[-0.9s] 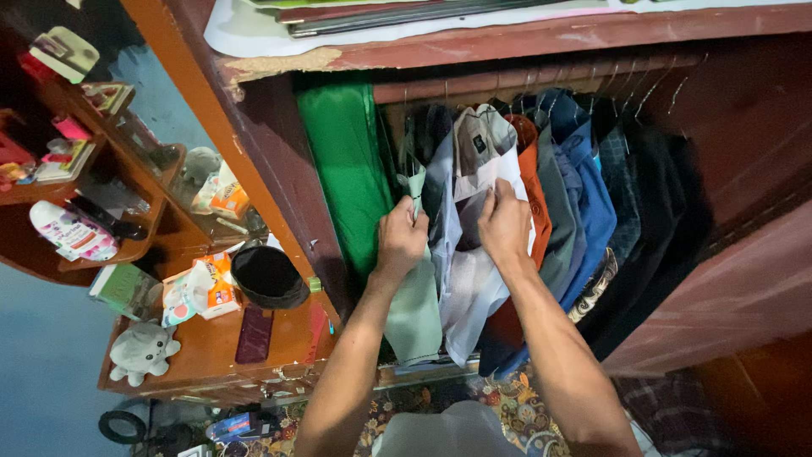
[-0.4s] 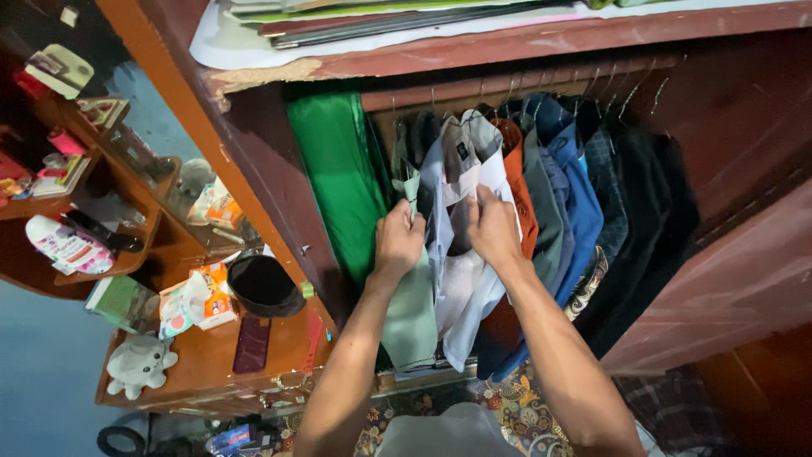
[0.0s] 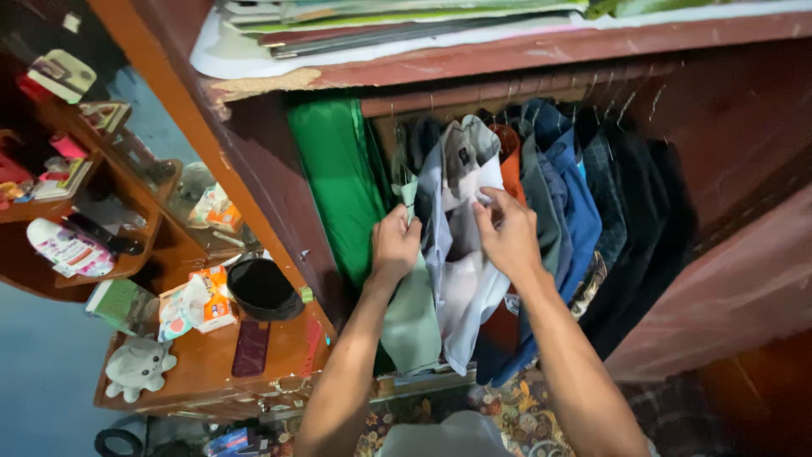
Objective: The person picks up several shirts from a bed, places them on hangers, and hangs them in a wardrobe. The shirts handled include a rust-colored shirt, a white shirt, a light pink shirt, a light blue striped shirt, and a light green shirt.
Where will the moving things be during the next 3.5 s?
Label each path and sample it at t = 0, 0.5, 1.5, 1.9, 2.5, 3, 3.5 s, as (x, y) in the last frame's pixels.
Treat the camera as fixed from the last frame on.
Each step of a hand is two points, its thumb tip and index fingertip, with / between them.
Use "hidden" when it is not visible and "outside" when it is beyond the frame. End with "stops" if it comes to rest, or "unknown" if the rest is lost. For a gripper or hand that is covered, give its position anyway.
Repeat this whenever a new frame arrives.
light green shirt on hanger: (409, 294) (405, 287) (420, 312) (562, 435) outside outside (581, 432)
light pink shirt: (469, 244) (490, 223) stops
light blue striped shirt: (431, 209) (431, 209) (431, 209) (431, 209) (468, 233) (451, 251) (429, 282)
left hand: (415, 217)/(404, 227) (407, 217)/(399, 228) (486, 337)/(478, 338) (595, 450)/(586, 440) (532, 280)/(523, 255) (520, 244)/(501, 228) (482, 239)/(444, 227)
right hand: (476, 204)/(484, 189) (454, 208)/(454, 199) (455, 280)/(454, 258) (614, 353)/(598, 342) outside/(767, 450) (700, 418)/(680, 401) (622, 363)/(604, 355)

